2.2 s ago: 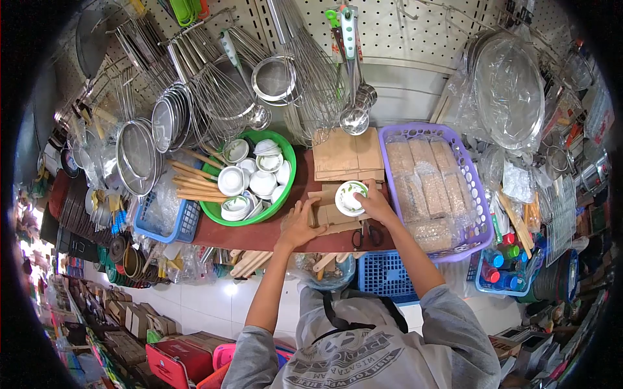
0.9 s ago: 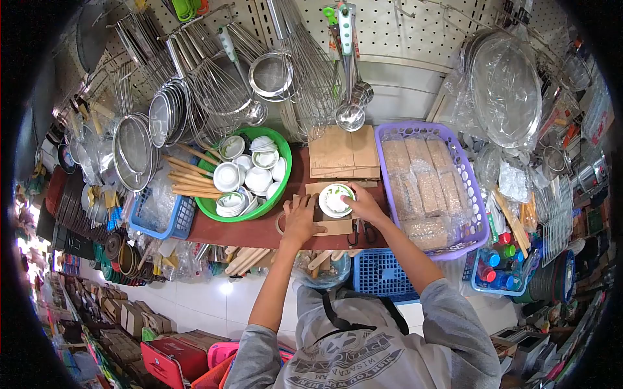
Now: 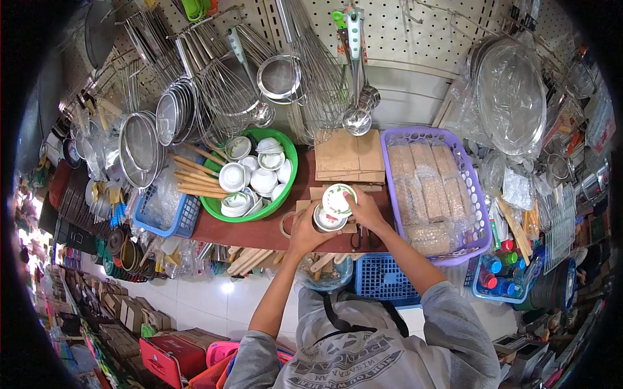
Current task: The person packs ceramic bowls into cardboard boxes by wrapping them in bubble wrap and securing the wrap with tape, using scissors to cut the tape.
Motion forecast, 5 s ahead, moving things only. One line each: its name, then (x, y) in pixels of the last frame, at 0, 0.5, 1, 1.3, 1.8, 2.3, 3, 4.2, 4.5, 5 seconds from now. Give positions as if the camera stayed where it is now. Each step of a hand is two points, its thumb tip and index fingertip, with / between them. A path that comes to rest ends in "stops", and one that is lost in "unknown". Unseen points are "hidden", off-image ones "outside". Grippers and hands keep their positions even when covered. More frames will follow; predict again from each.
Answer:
small white bowl with green pattern: (339, 200) (347, 195) (336, 219) (335, 217) hidden hidden hidden hidden hidden hidden
small white bowl with red flower and green trim: (329, 219) (318, 219) (310, 215) (311, 215) (319, 219) (335, 199) (336, 215) hidden hidden hidden
small white bowl with blue pattern: hidden hidden hidden hidden hidden (314, 218) (314, 218) (319, 219) (333, 203) (340, 203)
left hand: (339, 234)/(322, 201) (327, 239)/(311, 204) (319, 232)/(301, 202) (322, 232)/(303, 201) (326, 238)/(314, 203) (323, 236)/(307, 203) (321, 236)/(309, 203) (324, 238)/(311, 204) (323, 236)/(308, 205) (322, 236)/(304, 205)
right hand: (345, 194)/(347, 191) (353, 193)/(355, 188) (336, 214)/(341, 209) (340, 208)/(338, 203) (330, 212)/(333, 206) (345, 192)/(347, 191) (341, 211)/(340, 208) (332, 213)/(333, 207) (344, 197)/(346, 192) (349, 197)/(353, 190)

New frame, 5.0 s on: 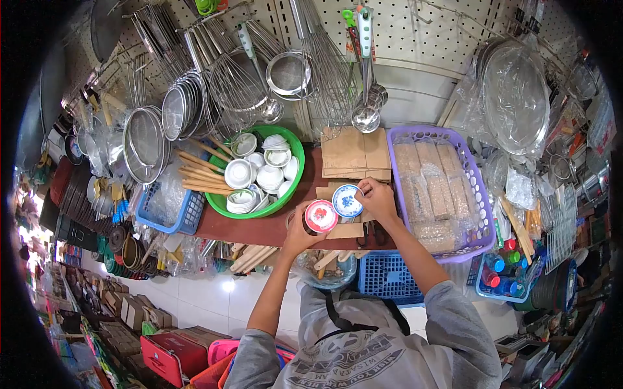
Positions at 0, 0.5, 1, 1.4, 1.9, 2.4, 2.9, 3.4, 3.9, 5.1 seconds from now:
small white bowl with pink rim: (320, 216) (318, 214) (323, 214) (331, 209) (340, 211) (340, 212) (340, 212) (340, 212) (340, 212) hidden
left hand: (329, 233)/(312, 202) (325, 231)/(307, 203) (330, 233)/(312, 201) (332, 234)/(317, 197) (333, 234)/(317, 194) (333, 234)/(317, 193) (332, 233)/(317, 194) (331, 232)/(306, 196) (331, 229)/(317, 200) (338, 212)/(324, 203)
right hand: (356, 194)/(360, 187) (351, 201)/(353, 196) (346, 203)/(344, 199) (342, 204)/(343, 199) (348, 204)/(349, 201) (352, 196)/(353, 185) (368, 203)/(368, 191) (355, 211)/(362, 192) (356, 211)/(360, 193) (351, 216)/(365, 214)

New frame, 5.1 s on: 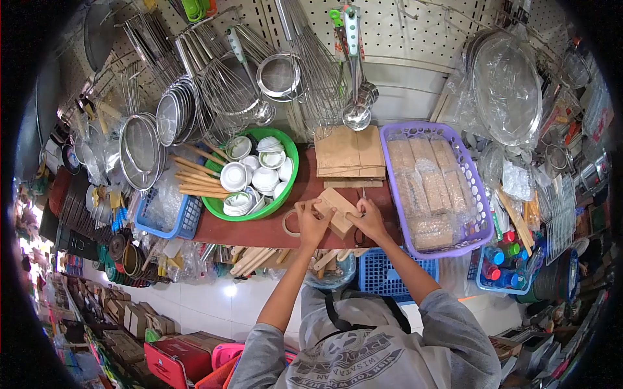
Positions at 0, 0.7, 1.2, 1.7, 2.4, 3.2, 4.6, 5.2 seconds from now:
roll of clear tape: (295, 223) (295, 223) (295, 223) (296, 222) (306, 206) (332, 207) stops
left hand: (334, 211)/(319, 202) (333, 209)/(322, 194) (334, 208)/(323, 193) (304, 227)/(301, 219) (309, 217)/(303, 218) (323, 198)/(320, 206) (327, 202)/(335, 197) (327, 201)/(335, 197)
right hand: (347, 214)/(361, 212) (337, 215)/(353, 217) (335, 213)/(351, 215) (329, 215)/(343, 214) (328, 217)/(342, 214) (331, 212)/(339, 202) (334, 211)/(338, 226) (336, 216)/(336, 226)

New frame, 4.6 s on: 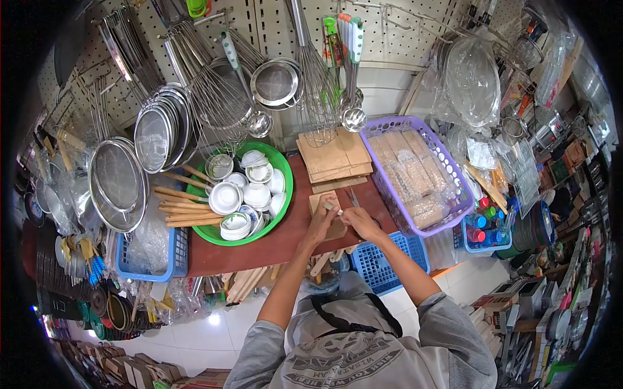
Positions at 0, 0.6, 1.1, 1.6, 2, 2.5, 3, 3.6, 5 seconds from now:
left hand: (334, 204)/(336, 199) (332, 204)/(336, 199) (326, 201)/(334, 196) (318, 197)/(332, 195) (317, 196)/(333, 193) (320, 199)/(333, 195) (320, 199)/(333, 193) (325, 200)/(334, 194) (326, 202)/(333, 195)

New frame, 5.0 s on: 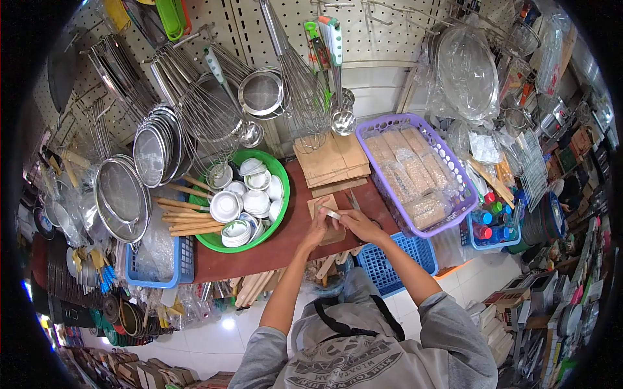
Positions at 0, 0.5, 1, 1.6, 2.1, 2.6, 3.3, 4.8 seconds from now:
right hand: (338, 218)/(339, 229) (341, 216)/(344, 227) (342, 216)/(341, 228) (341, 220)/(340, 230) (339, 220)/(335, 229) (338, 221)/(337, 230) (338, 215)/(341, 226) (340, 211)/(347, 219)

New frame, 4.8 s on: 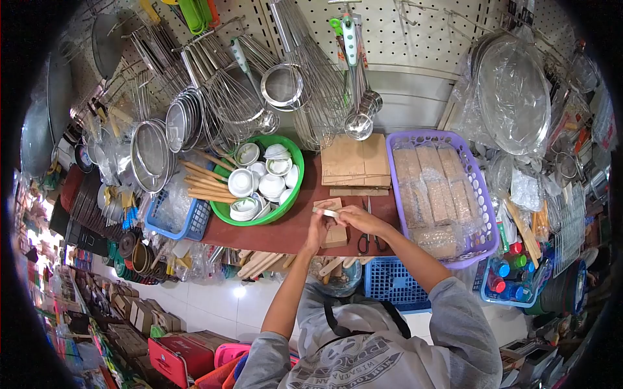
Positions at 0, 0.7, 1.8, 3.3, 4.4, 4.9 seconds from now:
left hand: (319, 208)/(331, 201) (324, 212)/(329, 202) (326, 210)/(330, 200) (330, 228)/(321, 220) stops
right hand: (337, 216)/(344, 226) (340, 216)/(343, 226) (338, 219)/(340, 227) (336, 228)/(332, 222) stops

